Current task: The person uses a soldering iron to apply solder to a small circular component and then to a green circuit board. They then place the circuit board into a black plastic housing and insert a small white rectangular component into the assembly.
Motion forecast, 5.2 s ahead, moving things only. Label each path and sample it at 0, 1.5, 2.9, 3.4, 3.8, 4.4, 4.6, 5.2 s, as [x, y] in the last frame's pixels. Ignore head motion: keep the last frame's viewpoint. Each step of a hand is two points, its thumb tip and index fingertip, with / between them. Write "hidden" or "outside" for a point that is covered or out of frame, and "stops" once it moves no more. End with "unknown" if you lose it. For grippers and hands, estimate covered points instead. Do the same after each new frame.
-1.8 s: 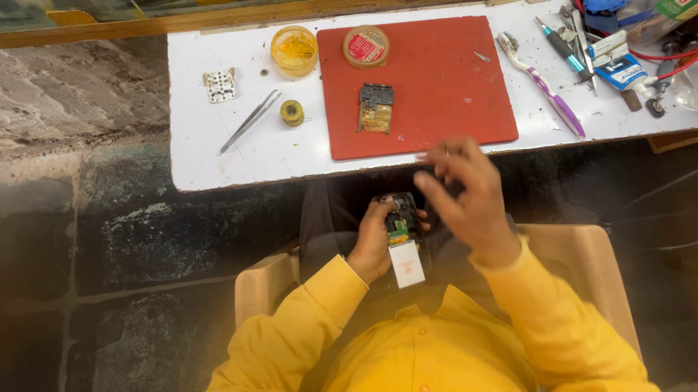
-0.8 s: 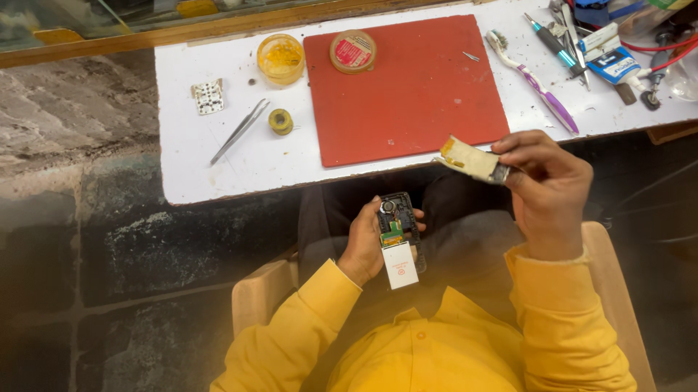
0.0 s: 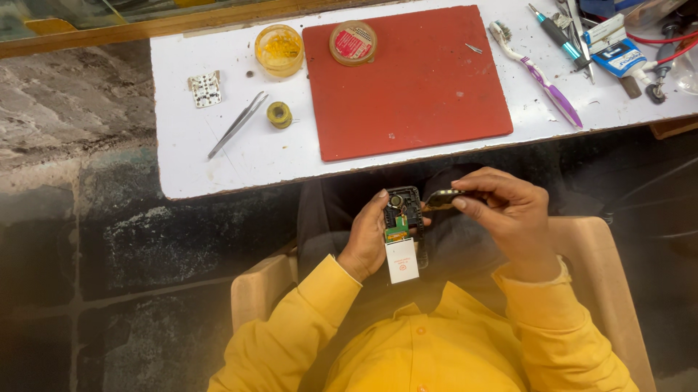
black plastic plate with yellowish tape flap: [445, 200] [405, 214] [406, 211] [440, 193] [413, 212] [416, 209] stops
left hand: [383, 190]/[412, 198] [402, 198]/[415, 189] [402, 195]/[412, 184] [383, 185]/[410, 187] [382, 190]/[408, 189] [382, 187]/[407, 188] [380, 188]/[406, 190] [397, 207]/[408, 188]
right hand: [460, 202]/[460, 184] [417, 201]/[421, 190] [420, 205]/[425, 197] [451, 195]/[454, 180] [395, 209]/[402, 194] [417, 211]/[419, 201] [431, 207]/[428, 201] [427, 209]/[422, 203]

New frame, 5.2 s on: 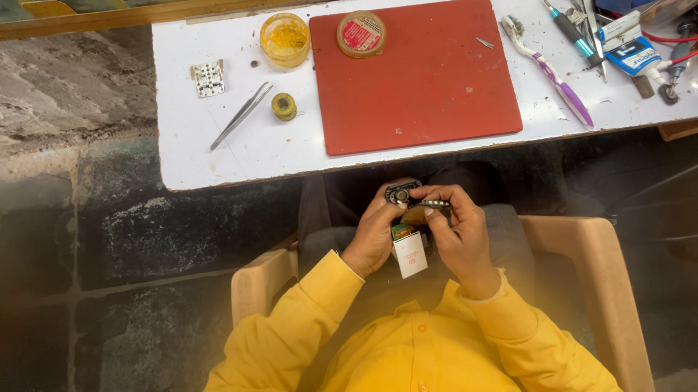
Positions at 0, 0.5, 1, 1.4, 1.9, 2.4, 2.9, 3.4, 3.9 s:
black plastic plate with yellowish tape flap: [424, 210] [424, 211] [427, 213] [439, 201] [404, 214] [400, 210] [406, 205] [408, 205] [415, 204]
left hand: [400, 205]/[411, 186] [403, 204]/[412, 180] [396, 195]/[412, 192] [388, 194]/[401, 186] [379, 192]/[403, 185] [386, 196]/[406, 187] [403, 200]/[412, 185] [407, 200]/[410, 186] [410, 204]/[415, 190]
right hand: [430, 208]/[425, 202] [429, 209]/[427, 203] [434, 210]/[432, 206] [445, 199]/[444, 187] [412, 208]/[415, 193] [406, 205]/[413, 186] [413, 202]/[424, 180] [417, 202]/[419, 188] [423, 205]/[429, 195]

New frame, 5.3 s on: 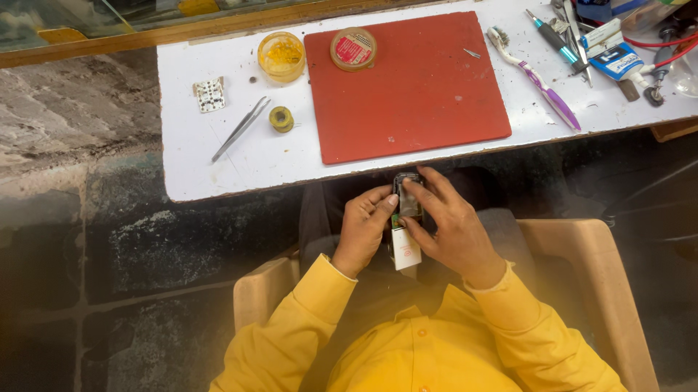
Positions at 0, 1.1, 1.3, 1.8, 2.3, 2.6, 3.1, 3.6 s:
black phone housing with green circuit board and white display: [406, 224] [413, 223] [416, 225] [416, 225] [427, 219] [451, 213] [448, 217] [444, 219]
black plastic plate with yellowish tape flap: [410, 196] [414, 192] [417, 195] [419, 200] [422, 190] [430, 181] [437, 184] [433, 187]
left hand: [394, 197]/[406, 189] [398, 198]/[412, 192] [399, 198]/[413, 193] [403, 195]/[406, 204] [397, 180]/[400, 190] [400, 169]/[407, 178] [420, 190]/[437, 174] [413, 190]/[425, 191]
right hand: [405, 220]/[406, 182] [419, 213]/[418, 191] [419, 215]/[417, 192] [430, 236]/[438, 188] [416, 266]/[426, 209] [465, 247]/[451, 199] [443, 261]/[445, 210] [430, 262]/[439, 219]

